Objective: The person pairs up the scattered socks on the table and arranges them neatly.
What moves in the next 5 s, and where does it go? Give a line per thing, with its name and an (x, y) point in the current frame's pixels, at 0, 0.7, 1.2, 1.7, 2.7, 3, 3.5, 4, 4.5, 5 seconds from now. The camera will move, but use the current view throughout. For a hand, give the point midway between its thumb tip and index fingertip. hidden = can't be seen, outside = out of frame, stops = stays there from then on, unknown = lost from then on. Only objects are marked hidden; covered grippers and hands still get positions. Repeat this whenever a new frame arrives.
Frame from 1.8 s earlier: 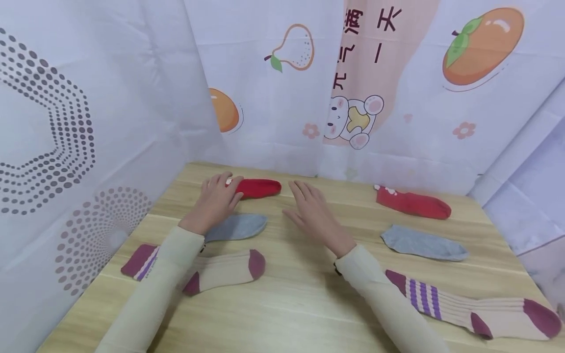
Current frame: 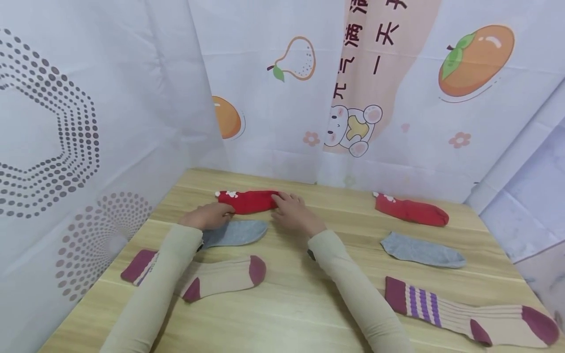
red sock with white decoration: (249, 201) (252, 208) (251, 209) (251, 210) (262, 205) (270, 208) (286, 218) (300, 235) (315, 262) (322, 291)
left hand: (228, 218) (225, 205) (218, 207) (218, 205) (226, 202) (233, 204) (247, 213) (262, 228) (276, 254) (282, 281)
right hand: (269, 206) (277, 209) (279, 206) (284, 207) (302, 204) (311, 207) (327, 220) (344, 239) (368, 267) (381, 296)

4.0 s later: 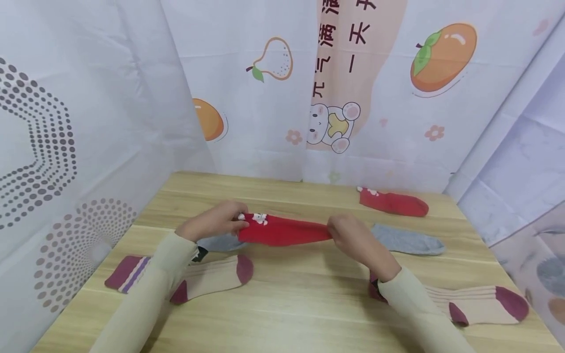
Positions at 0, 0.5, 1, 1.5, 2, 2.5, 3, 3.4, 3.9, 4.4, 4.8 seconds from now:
red sock with white decoration: (283, 231) (299, 258) (306, 285) (306, 295) (305, 293) (310, 292) (312, 292) (318, 296) stops
left hand: (246, 227) (261, 251) (267, 278) (268, 285) (267, 287) (270, 282) (267, 282) (272, 265) (311, 232) (348, 220) (362, 205)
right hand: (327, 233) (350, 259) (362, 286) (359, 294) (361, 294) (357, 286) (359, 285) (369, 270) (390, 244) (413, 215) (411, 203)

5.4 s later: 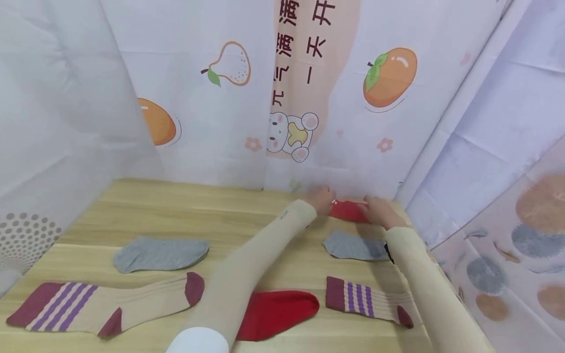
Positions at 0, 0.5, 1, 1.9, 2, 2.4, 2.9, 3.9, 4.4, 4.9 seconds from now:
red sock with white decoration: (349, 211) (346, 213) (343, 217) (341, 211) (339, 210) (332, 211) (319, 214) (287, 238) (273, 256) (264, 281)
left hand: (330, 203) (325, 207) (317, 209) (305, 204) (304, 204) (296, 206) (282, 209) (246, 236) (227, 255) (220, 280)
right hand: (362, 206) (363, 218) (371, 225) (368, 218) (367, 217) (361, 217) (353, 220) (325, 236) (316, 254) (311, 273)

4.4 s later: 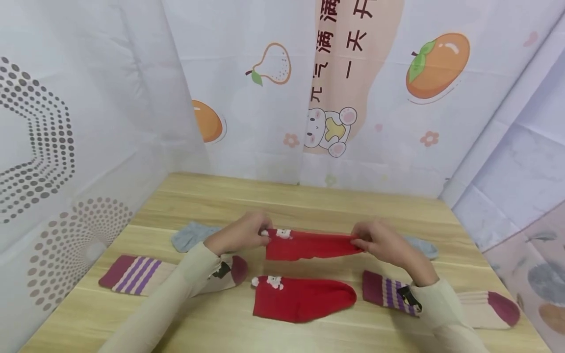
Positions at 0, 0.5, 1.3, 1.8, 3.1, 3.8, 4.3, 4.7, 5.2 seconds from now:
red sock with white decoration: (310, 245) (302, 267) (301, 297) (307, 300) (307, 283) (309, 254) (307, 225) (308, 210) (310, 197)
left hand: (267, 242) (261, 264) (260, 288) (291, 303) (299, 311) (304, 275) (308, 240) (310, 223) (310, 208)
right hand: (352, 247) (346, 264) (343, 292) (323, 298) (313, 305) (313, 273) (312, 240) (318, 218) (320, 207)

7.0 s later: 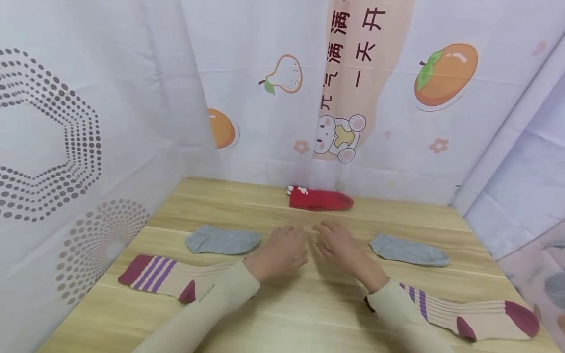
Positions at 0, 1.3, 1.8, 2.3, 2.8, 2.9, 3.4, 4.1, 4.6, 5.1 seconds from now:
grey ankle sock: (222, 241) (222, 241) (222, 241) (225, 240) (230, 238) (232, 235) (242, 221) (265, 227) (280, 236) (296, 257)
left hand: (307, 248) (220, 213) (201, 221) (201, 231) (206, 226) (206, 224) (207, 217) (231, 219) (244, 227) (259, 248)
right hand: (314, 237) (262, 231) (247, 238) (254, 255) (260, 243) (263, 238) (272, 222) (301, 230) (319, 238) (337, 262)

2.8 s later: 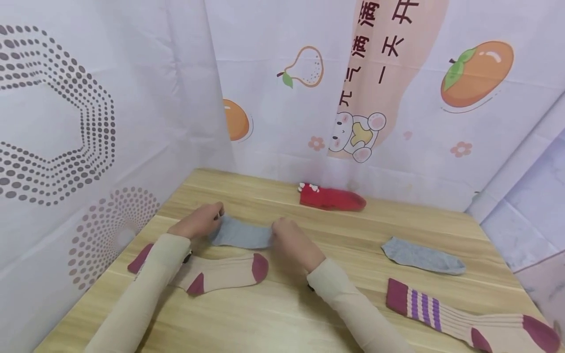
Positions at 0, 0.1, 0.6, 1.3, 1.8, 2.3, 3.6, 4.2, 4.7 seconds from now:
grey ankle sock: (241, 233) (244, 231) (254, 217) (279, 225) (295, 235) (310, 258) (322, 298) stops
left hand: (217, 219) (217, 217) (219, 211) (243, 215) (257, 224) (271, 247) (288, 279) (304, 272) (337, 258)
right hand: (271, 240) (274, 236) (285, 219) (315, 230) (333, 239) (352, 265) (368, 303) (378, 269) (420, 243)

